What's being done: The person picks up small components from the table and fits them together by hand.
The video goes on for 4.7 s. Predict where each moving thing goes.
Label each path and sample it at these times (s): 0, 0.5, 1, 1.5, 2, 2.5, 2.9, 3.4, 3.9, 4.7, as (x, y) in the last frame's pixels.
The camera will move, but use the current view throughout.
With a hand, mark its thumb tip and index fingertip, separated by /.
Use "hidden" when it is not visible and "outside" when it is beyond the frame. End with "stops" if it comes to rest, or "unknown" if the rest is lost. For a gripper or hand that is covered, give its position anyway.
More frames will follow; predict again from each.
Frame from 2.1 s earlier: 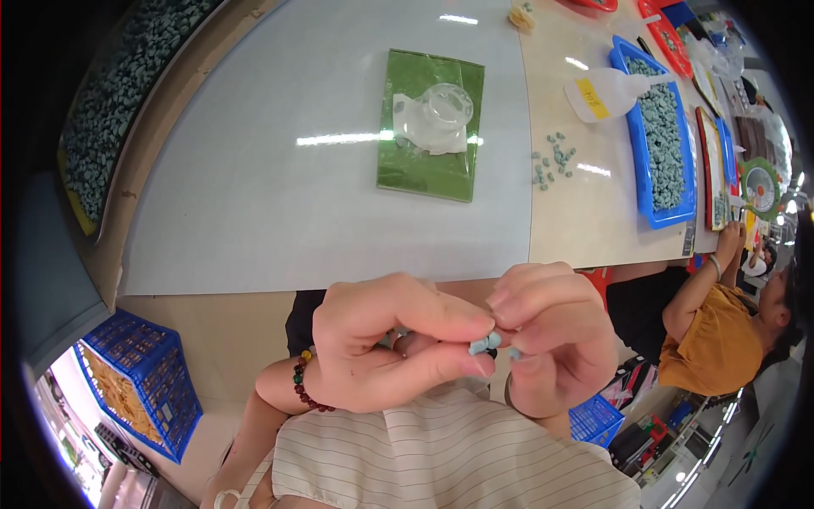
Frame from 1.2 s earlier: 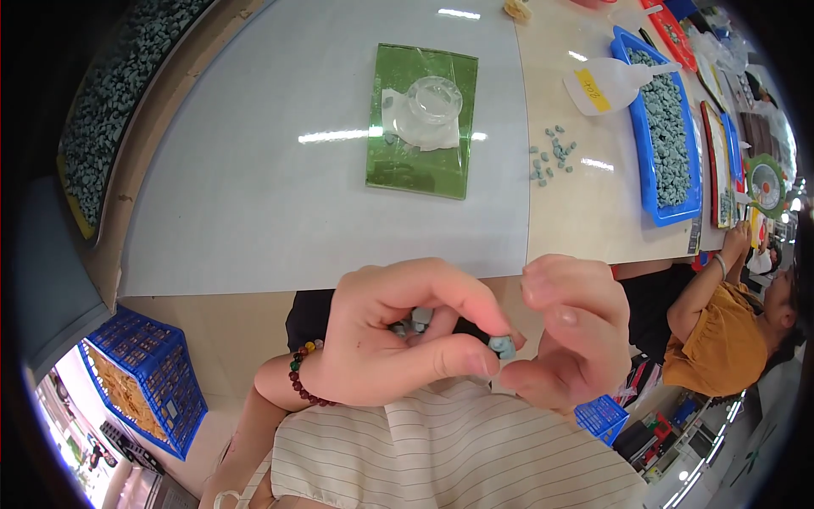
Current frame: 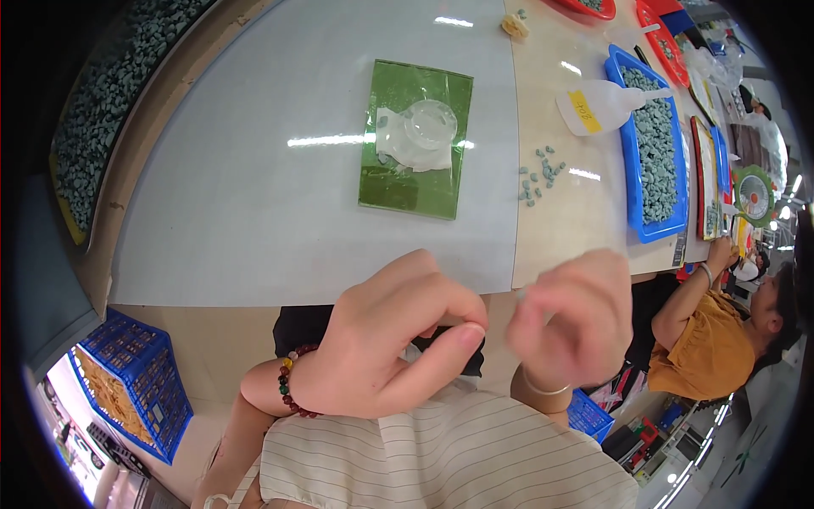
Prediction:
small bunch of teal plastic parts: hidden hidden hidden hidden (370, 362) (320, 351) (313, 348) (347, 355) (385, 361) hidden
teal plastic body piece: hidden hidden hidden (412, 319) (415, 345) (389, 343) (408, 340) (445, 373) (482, 368) hidden
tiny teal plastic insert: hidden (489, 335) hidden hidden hidden (448, 136) (479, 278) (448, 374) (492, 365) hidden
left hand: (461, 328)/(472, 323) (464, 341)/(473, 334) (455, 319)/(450, 315) (419, 325)/(436, 317) (409, 339)/(445, 327) (380, 362)/(386, 336) (387, 351)/(352, 328) (424, 374)/(409, 374) (460, 372)/(460, 355) (441, 345)/(457, 323)
right hand: (523, 288)/(537, 289) (496, 329)/(514, 331) (474, 320)/(471, 312) (566, 209)/(569, 206) (561, 183)/(568, 178) (478, 137)/(474, 128) (484, 273)/(478, 262) (447, 376)/(466, 354) (479, 380)/(504, 345) (478, 355)/(496, 350)

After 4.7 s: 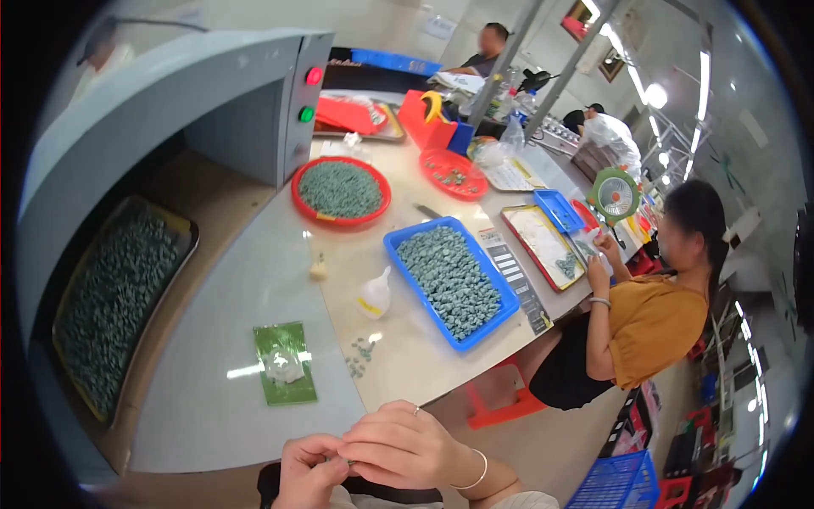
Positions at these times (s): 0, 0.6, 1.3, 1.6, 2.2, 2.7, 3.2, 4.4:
left hand: (340, 461)/(347, 449) (340, 461)/(343, 453) (315, 432)/(328, 448) (325, 439)/(329, 431) (315, 425)/(336, 438) (326, 450)/(346, 456) (328, 462)/(354, 457) (378, 439)/(383, 443)
right hand: (358, 458)/(351, 447) (361, 463)/(354, 451) (490, 300)/(500, 286) (406, 356)/(406, 340) (398, 348)/(395, 334) (383, 345)/(378, 333) (380, 348)/(378, 342) (394, 439)/(391, 432)

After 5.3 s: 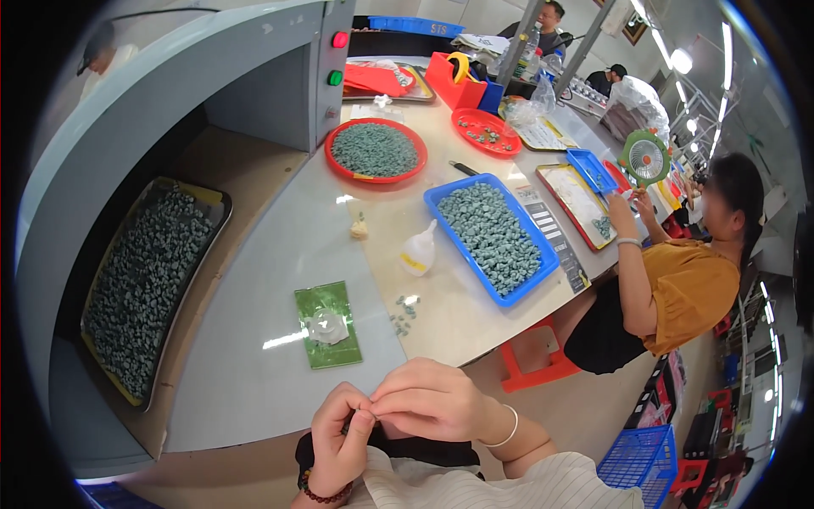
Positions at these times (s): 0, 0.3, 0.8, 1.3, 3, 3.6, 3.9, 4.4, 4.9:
small bunch of teal plastic parts: hidden (322, 414) (299, 429) hidden (352, 427) hidden hidden hidden hidden
teal plastic body piece: hidden hidden (324, 409) (325, 407) (403, 414) hidden hidden hidden hidden
tiny teal plastic insert: hidden (352, 395) (338, 317) hidden (408, 411) hidden hidden hidden hidden
teal plastic body piece: hidden hidden hidden hidden hidden (400, 412) (373, 428) hidden hidden
left hand: (369, 409)/(371, 416) (341, 393)/(350, 393) (326, 412)/(324, 404) (323, 408)/(319, 399) (400, 423)/(389, 410) (393, 401)/(388, 403) (361, 391)/(391, 420) (394, 408)/(394, 410) (389, 417)/(393, 425)
right hand: (390, 412)/(382, 403) (368, 394)/(356, 389) (359, 317)/(347, 314) (361, 337)/(355, 331) (399, 416)/(399, 393) (489, 271)/(489, 256) (434, 289)/(428, 285) (400, 405)/(394, 392) (395, 418)/(393, 401)

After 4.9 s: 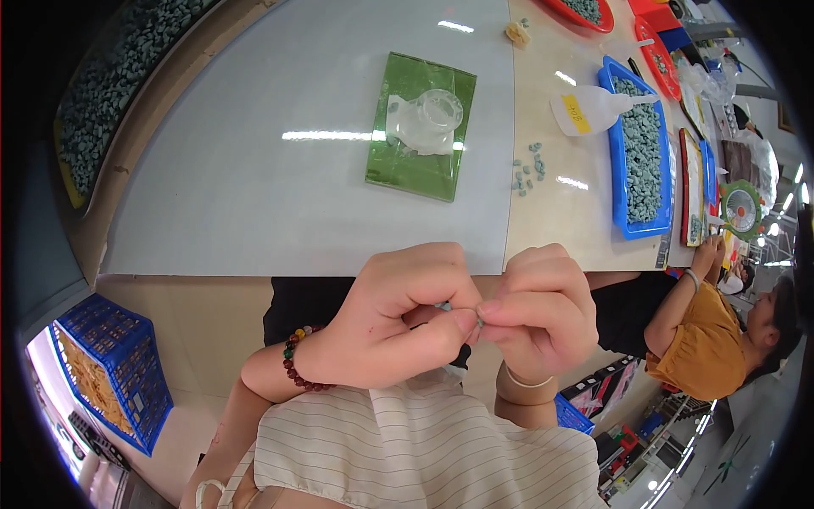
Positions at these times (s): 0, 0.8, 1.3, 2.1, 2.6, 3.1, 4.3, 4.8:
teal plastic body piece: hidden (444, 280) (426, 292) (444, 318) (465, 323) hidden hidden hidden
tiny teal plastic insert: (481, 318) (527, 157) (461, 120) (452, 308) (473, 321) hidden hidden hidden
left hand: (458, 321)/(454, 332) (452, 297)/(473, 282) (423, 306)/(446, 285) (436, 334)/(421, 310) (444, 339)/(447, 308) (282, 253)/(293, 184) unknown
right hand: (461, 322)/(485, 306) (541, 162)/(546, 154) (485, 128)/(483, 114) (445, 300)/(458, 297) (461, 337)/(489, 309) (660, 198)/(668, 184) (594, 249)/(594, 242) (545, 182)/(554, 177)

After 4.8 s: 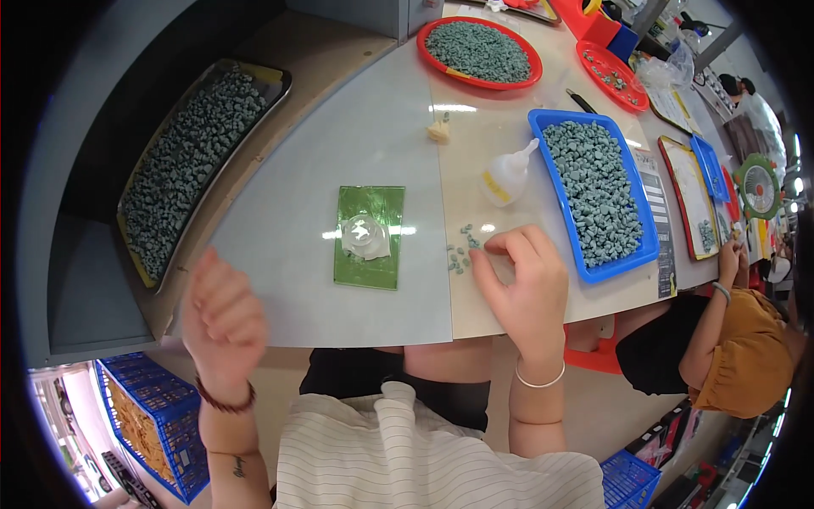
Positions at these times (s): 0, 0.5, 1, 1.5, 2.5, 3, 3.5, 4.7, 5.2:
large handful of teal plastic parts: hidden (386, 347) (394, 372) (406, 359) (356, 358) (333, 359) (313, 354) (332, 384) (341, 377)
teal plastic body piece: hidden hidden hidden hidden hidden (356, 360) (339, 343) (396, 392) (399, 390)
tiny teal plastic insert: hidden hidden (460, 355) (453, 363) (413, 272) (395, 229) (411, 311) (404, 390) (401, 388)
left hand: (209, 254)/(199, 307) (381, 298)/(388, 305) (417, 338)/(437, 355) (437, 359)/(447, 361) (358, 323)/(391, 344) (348, 366)/(373, 371) (342, 353)/(357, 338) (393, 407)/(380, 383) (398, 403)/(382, 379)
right hand: (495, 254)/(500, 247) (508, 262)/(508, 254) (457, 352)/(460, 343) (455, 357)/(453, 351) (455, 244)/(447, 229) (408, 230)/(398, 224) (407, 310)/(413, 308) (406, 391)/(402, 378) (409, 387)/(412, 384)

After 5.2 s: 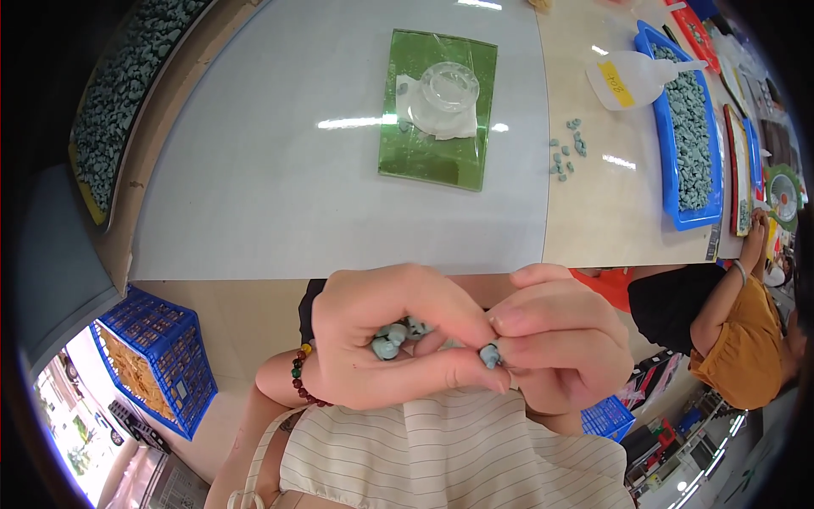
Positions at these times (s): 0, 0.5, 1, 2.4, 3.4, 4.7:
large handful of teal plastic parts: (397, 337) (438, 337) (436, 325) (431, 276) hidden hidden
teal plastic body piece: (490, 356) (510, 362) (491, 351) hidden hidden hidden
tiny teal plastic insert: hidden hidden hidden hidden (519, 329) (489, 320)
left hand: (485, 374)/(469, 342) (486, 370)/(513, 345) (467, 370)/(472, 348) (454, 245)/(470, 283) (489, 341)/(497, 328) (470, 317)/(477, 305)
right hand: (500, 347)/(512, 347) (482, 358)/(505, 335) (473, 361)/(498, 329) (584, 228)/(588, 214) (499, 326)/(528, 309) (475, 324)/(501, 298)

